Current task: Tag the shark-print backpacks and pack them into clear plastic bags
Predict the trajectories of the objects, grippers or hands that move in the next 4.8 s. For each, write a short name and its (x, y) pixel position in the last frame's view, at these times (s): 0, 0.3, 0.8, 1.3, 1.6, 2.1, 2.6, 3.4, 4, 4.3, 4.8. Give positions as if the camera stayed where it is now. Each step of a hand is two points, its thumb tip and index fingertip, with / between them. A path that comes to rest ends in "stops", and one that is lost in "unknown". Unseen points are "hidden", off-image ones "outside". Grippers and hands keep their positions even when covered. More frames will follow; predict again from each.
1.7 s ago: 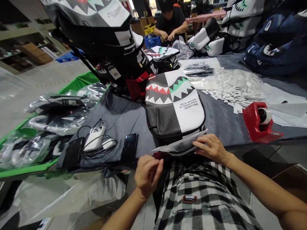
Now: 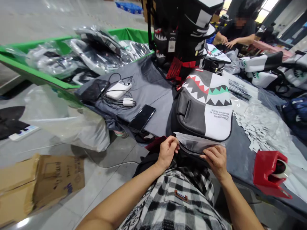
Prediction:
left hand: (179, 140)/(178, 146) (183, 152)/(186, 151) (184, 150)/(179, 141) (181, 148)/(178, 146) (181, 146)/(178, 145) (181, 149)/(178, 145) (179, 146)/(176, 147) (180, 144)/(179, 146) (195, 154)/(199, 154) stops

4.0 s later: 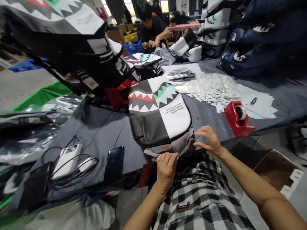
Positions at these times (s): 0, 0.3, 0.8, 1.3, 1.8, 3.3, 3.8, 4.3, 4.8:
translucent white wrapping sheet: (174, 147) (173, 148) (173, 147) (163, 150) (177, 155) (169, 158) stops
left hand: (176, 156)/(178, 153) (176, 158)/(179, 155) (176, 158)/(178, 155) (172, 158)/(174, 156) (170, 152)/(171, 147) (169, 164)/(174, 163) (152, 158)/(156, 160) (152, 153)/(153, 163) (154, 155)/(155, 161)
right hand: (192, 146)/(191, 138) (192, 142)/(192, 138) (194, 133)/(193, 132) (175, 145)/(176, 146) (185, 159)/(184, 160) (176, 155)/(182, 151) (177, 152)/(179, 150) stops

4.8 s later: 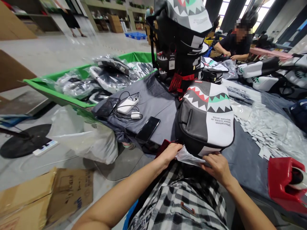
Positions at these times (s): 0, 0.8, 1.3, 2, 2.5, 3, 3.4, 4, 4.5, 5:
translucent white wrapping sheet: (190, 158) (191, 158) (190, 155) (188, 153) (201, 160) (205, 160) stops
left hand: (183, 147)/(180, 152) (186, 144)/(181, 149) (179, 138)/(178, 141) (176, 140)/(177, 139) (205, 155)/(201, 161) (207, 159)/(198, 162) (204, 156)/(198, 160) (203, 158)/(203, 160) (204, 161)/(203, 156) (204, 164)/(204, 163)
right hand: (202, 160)/(203, 161) (202, 161)/(203, 161) (200, 158)/(198, 155) (197, 156)/(197, 153) (200, 160)/(195, 159) (217, 164)/(218, 160) (216, 159)/(214, 160) (215, 156)/(213, 158) (212, 154)/(213, 155) (216, 158)/(214, 157)

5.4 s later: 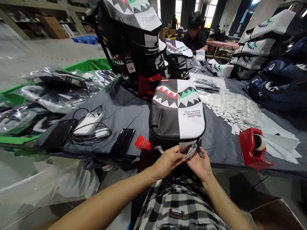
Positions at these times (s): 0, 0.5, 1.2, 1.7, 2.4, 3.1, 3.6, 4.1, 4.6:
translucent white wrapping sheet: (189, 153) (190, 153) (170, 153) (171, 155) (165, 154) (166, 154) (167, 154) (169, 157) (186, 153)
left hand: (186, 158)/(186, 162) (183, 156)/(185, 162) (176, 162)/(179, 162) (165, 146)/(161, 147) (163, 148)/(162, 147) (163, 149)/(162, 151) (163, 151)/(165, 147) (158, 154)/(162, 155) (187, 157)/(176, 165)
right hand: (197, 147)/(196, 146) (197, 143)/(195, 144) (182, 158)/(180, 155) (175, 159)/(177, 157) (165, 151)/(164, 155) (166, 153)/(166, 156) (167, 152)/(166, 153) (176, 157)/(175, 159) (181, 165)/(175, 164)

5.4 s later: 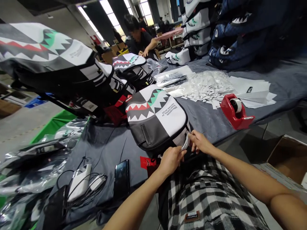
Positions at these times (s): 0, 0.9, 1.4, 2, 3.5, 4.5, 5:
black and white shark-print backpack: (157, 121) (157, 121) (157, 121) (157, 121) (157, 121) (163, 121) (163, 125)
translucent white wrapping sheet: (185, 143) (187, 146) (188, 145) (189, 144) (187, 145) (169, 177) (169, 177)
piece of clear tape: hidden (250, 117) (250, 119) (190, 155) (186, 151) hidden hidden
left hand: (185, 151)/(182, 161) (178, 159)/(182, 159) (171, 160)/(184, 150) (183, 155)/(183, 155) (183, 151)/(181, 147) (146, 135)/(135, 133) (188, 145)/(192, 138)
right hand: (186, 135)/(190, 138) (253, 110)/(253, 116) (249, 114)/(254, 119) (191, 156)/(193, 158) (189, 156)/(187, 156) (189, 122)/(191, 125) (139, 157)/(132, 154)

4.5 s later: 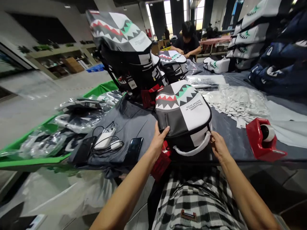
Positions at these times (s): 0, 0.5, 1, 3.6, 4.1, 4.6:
black and white shark-print backpack: (184, 118) (181, 124) (182, 124) (176, 119) stops
translucent white wrapping sheet: hidden hidden hidden (304, 143) (233, 180) (226, 193)
left hand: (167, 125)/(157, 119) (198, 150)/(205, 146) (191, 167)/(192, 164) (216, 169)/(225, 162) (225, 172)/(222, 171) (192, 160)/(190, 153)
right hand: (209, 129)/(208, 132) (158, 139)/(155, 135) (216, 144)/(214, 141) outside (225, 173)/(228, 168) (214, 168)/(217, 172)

